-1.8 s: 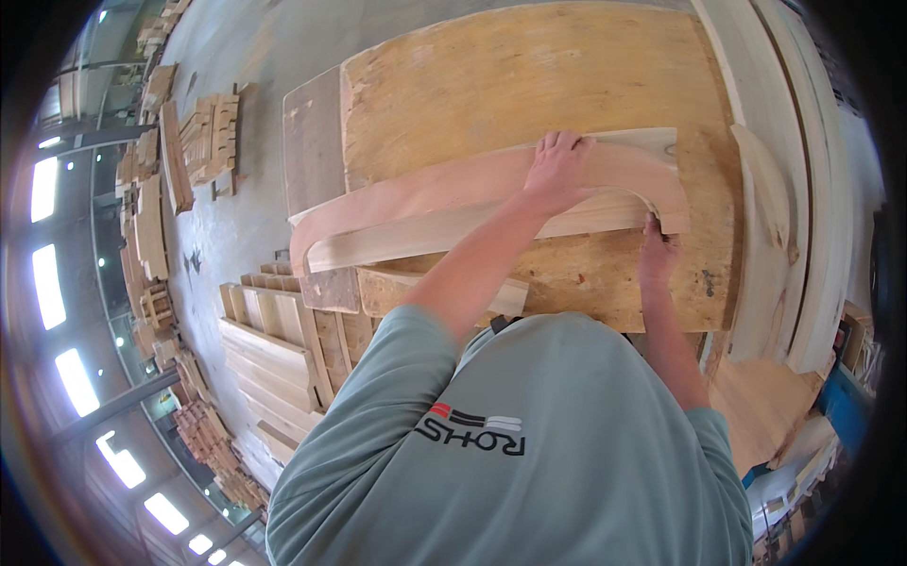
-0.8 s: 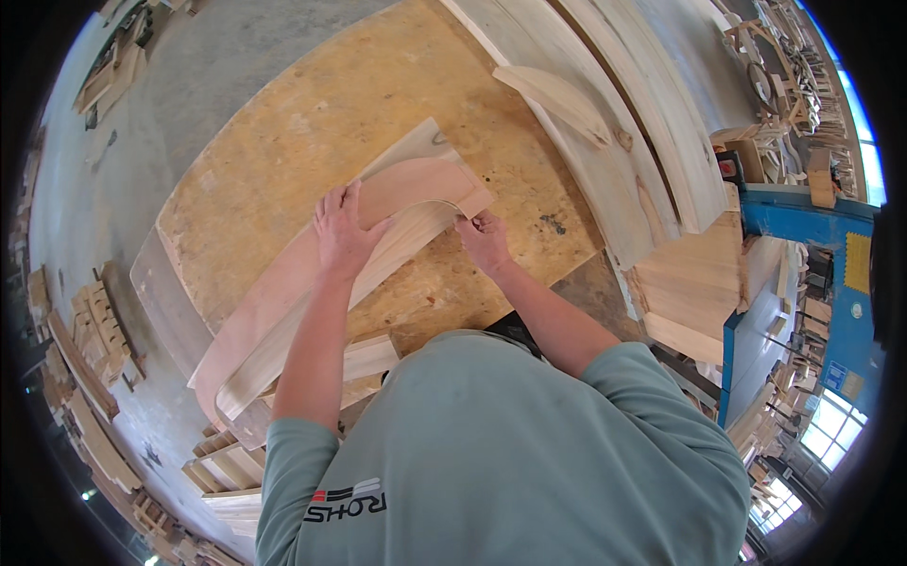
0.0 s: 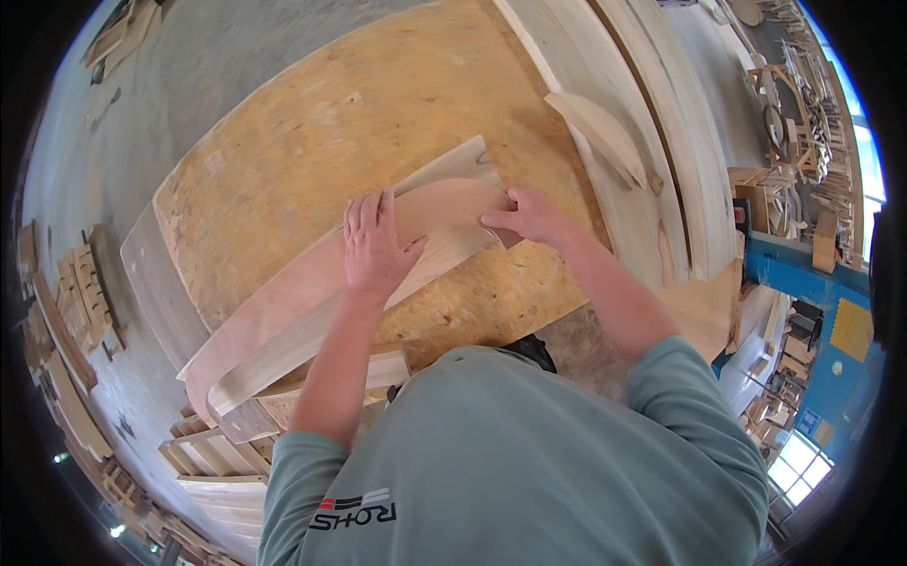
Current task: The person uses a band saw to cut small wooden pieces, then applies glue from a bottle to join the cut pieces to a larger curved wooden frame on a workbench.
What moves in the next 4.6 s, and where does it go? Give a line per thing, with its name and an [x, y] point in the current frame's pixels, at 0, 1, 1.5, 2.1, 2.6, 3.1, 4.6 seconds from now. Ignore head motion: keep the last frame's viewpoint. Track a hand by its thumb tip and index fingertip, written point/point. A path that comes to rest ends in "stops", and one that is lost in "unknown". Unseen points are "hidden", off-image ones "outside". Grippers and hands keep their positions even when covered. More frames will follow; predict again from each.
long curved pinkish wooden frame: [326, 269] [293, 291] [319, 270] [323, 269] [305, 284] [311, 245] [323, 269]
left hand: [418, 237]/[389, 187] [297, 327]/[265, 287] [290, 327]/[259, 285] [288, 315]/[258, 277] [288, 313]/[256, 275] [274, 318]/[242, 277] [628, 311]/[617, 303]
right hand: [484, 220]/[496, 212] [506, 215]/[512, 214] [494, 218]/[512, 207] [492, 190]/[511, 178] [498, 209]/[497, 207] [557, 297]/[558, 292] [813, 181]/[814, 178]

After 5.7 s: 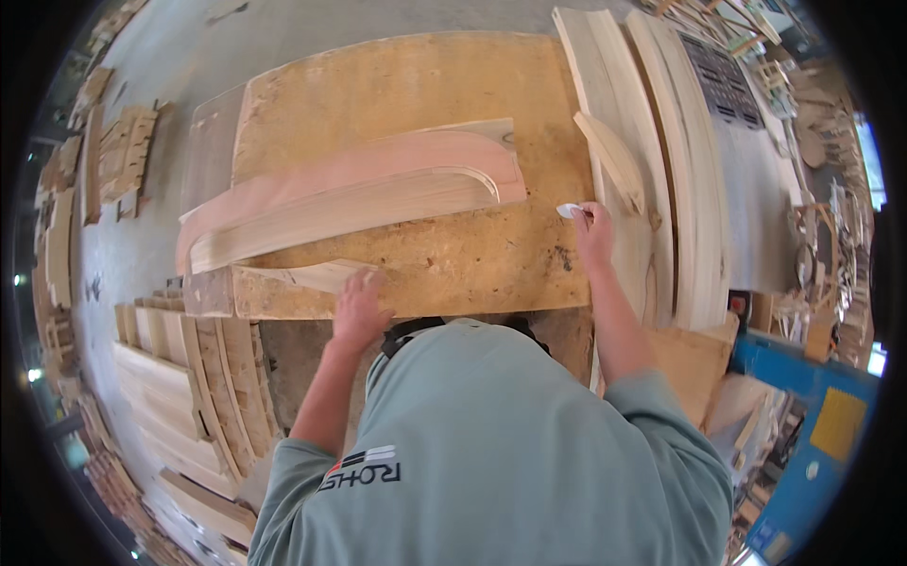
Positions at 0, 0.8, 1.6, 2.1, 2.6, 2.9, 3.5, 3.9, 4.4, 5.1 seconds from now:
long curved pinkish wooden frame: [340, 170] [340, 170] [340, 170] [340, 170] [352, 162] [350, 166] [364, 283] [367, 303] [365, 297] [346, 304]
small curved wooden piece: [478, 175] [478, 175] [478, 175] [478, 175] [476, 178] [473, 179] [477, 291] [484, 290] [459, 272] [453, 261]
tapered wooden offcut: [320, 276] [328, 286] [338, 92] [367, 95] [343, 98] stops
left hand: [391, 316]/[379, 280] [299, 302]/[300, 282] [301, 122]/[298, 102] [341, 124]/[339, 106] [296, 213]/[302, 163] [287, 214]/[300, 168] [280, 319]/[309, 278] [296, 308]/[323, 295] [299, 310]/[309, 296] [310, 305]/[322, 298]
right hand: [572, 213]/[580, 209] [560, 254]/[572, 239] [522, 231]/[530, 214] [507, 247]/[527, 225] [485, 211]/[525, 195] [480, 198]/[516, 192] [504, 300]/[535, 281] [514, 299]/[539, 287] [503, 272]/[508, 277] [489, 250]/[508, 236]

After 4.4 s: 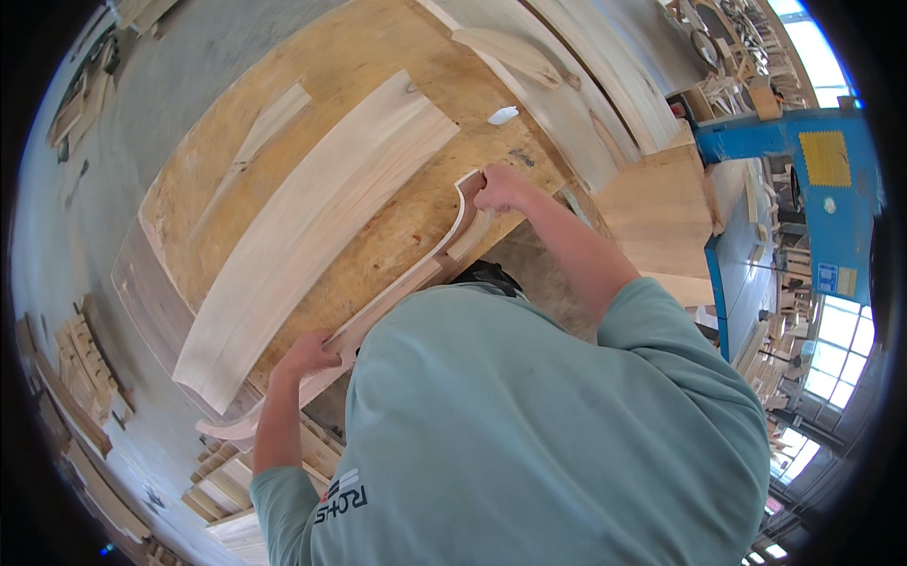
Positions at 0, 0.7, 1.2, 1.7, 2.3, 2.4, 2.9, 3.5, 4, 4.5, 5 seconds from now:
long curved pinkish wooden frame: [390, 301] [381, 321] [371, 330] [377, 325] [376, 326] [375, 326] [375, 329] [368, 339] [362, 343] stops
left hand: [337, 360]/[334, 342] [341, 348]/[347, 334] [429, 275]/[407, 258] [441, 255]/[434, 246] [441, 257]/[433, 248] [442, 256]/[434, 248] [441, 254]/[434, 248] [431, 248]/[427, 260] stops
right hand: [486, 200]/[492, 201] [460, 190]/[467, 168] [447, 205]/[455, 189] [473, 188]/[453, 196] [465, 188]/[456, 197] [463, 188]/[455, 197] [464, 188]/[456, 199] [460, 193]/[454, 201] stops

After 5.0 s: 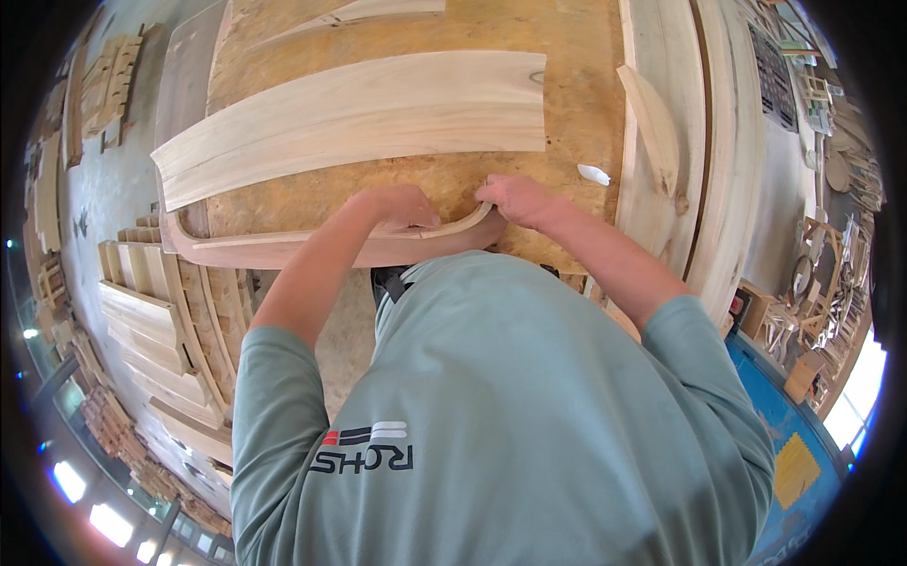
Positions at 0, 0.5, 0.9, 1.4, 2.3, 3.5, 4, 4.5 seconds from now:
left hand: [432, 227]/[425, 225] [451, 234]/[444, 230] [450, 236]/[449, 228] [448, 238]/[452, 233] [417, 247]/[416, 234] [456, 237]/[443, 236] [444, 237]/[445, 233] [443, 233]/[447, 225]
right hand: [495, 201]/[482, 202] [493, 206]/[478, 203] [483, 216]/[485, 209] [478, 220]/[483, 195] [478, 221]/[482, 198] [471, 226]/[480, 204] [549, 215]/[567, 207] [569, 174]/[587, 170]

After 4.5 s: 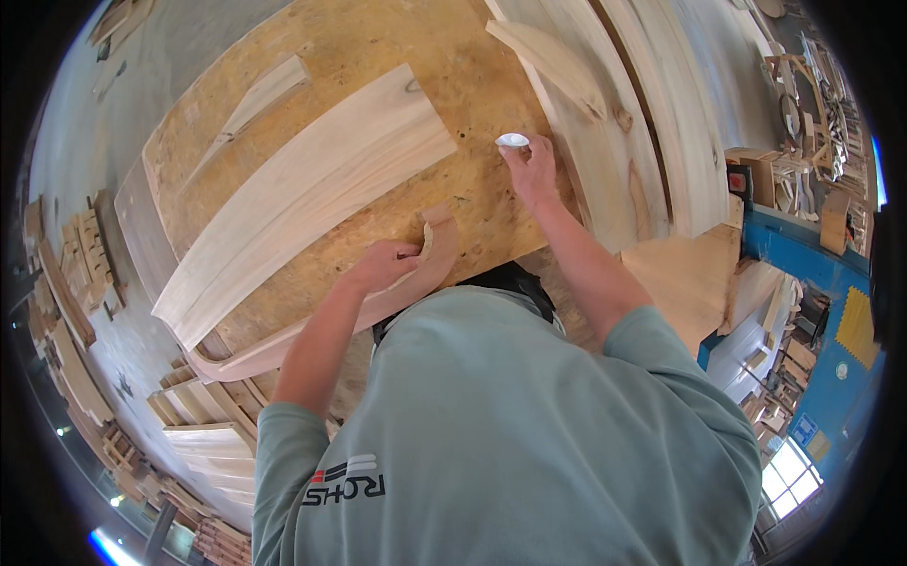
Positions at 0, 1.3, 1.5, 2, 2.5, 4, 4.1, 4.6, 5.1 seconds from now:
long curved pinkish wooden frame: [305, 337] [368, 336] stops
small curved wooden piece: [427, 242] [434, 226] [440, 242] [503, 320] [645, 381] [733, 352] stops
left hand: [416, 264]/[419, 254] [429, 250]/[423, 252] [429, 256]/[426, 254] [512, 298]/[504, 288] [654, 377]/[646, 365] [734, 350]/[735, 344] stops
right hand: [501, 151]/[518, 136] [433, 232]/[448, 237] [451, 233]/[458, 236] [518, 296]/[514, 285] [629, 393]/[641, 384] [688, 416]/[694, 415] stops

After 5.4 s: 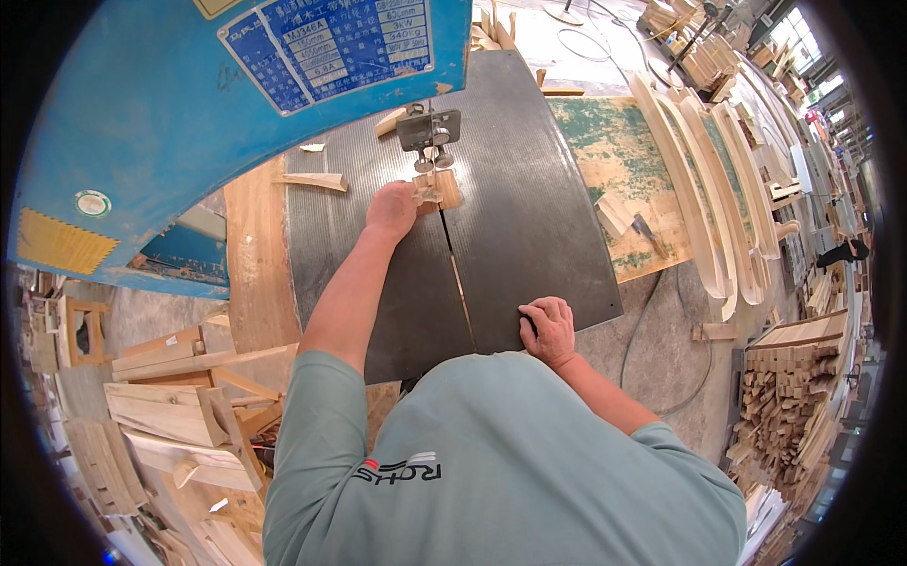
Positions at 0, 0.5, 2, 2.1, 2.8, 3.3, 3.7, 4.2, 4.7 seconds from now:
small curved wooden piece: [427, 194] [428, 192] [339, 488] [336, 497] [300, 553] [282, 547] [279, 542] [288, 547] [289, 548]
left hand: [416, 200]/[411, 197] [413, 197]/[411, 193] [324, 481]/[324, 473] [323, 490]/[323, 482] [309, 560]/[311, 559] [288, 555]/[296, 552] [298, 557]/[289, 553] [304, 558]/[300, 557] [306, 562]/[299, 560]
right hand: [526, 320]/[525, 309] [526, 319]/[525, 308] [345, 487]/[327, 470] [337, 497]/[317, 481] [301, 551]/[296, 548] [273, 542]/[269, 536] [271, 534]/[272, 527] [275, 542]/[271, 532] [279, 544]/[274, 534]

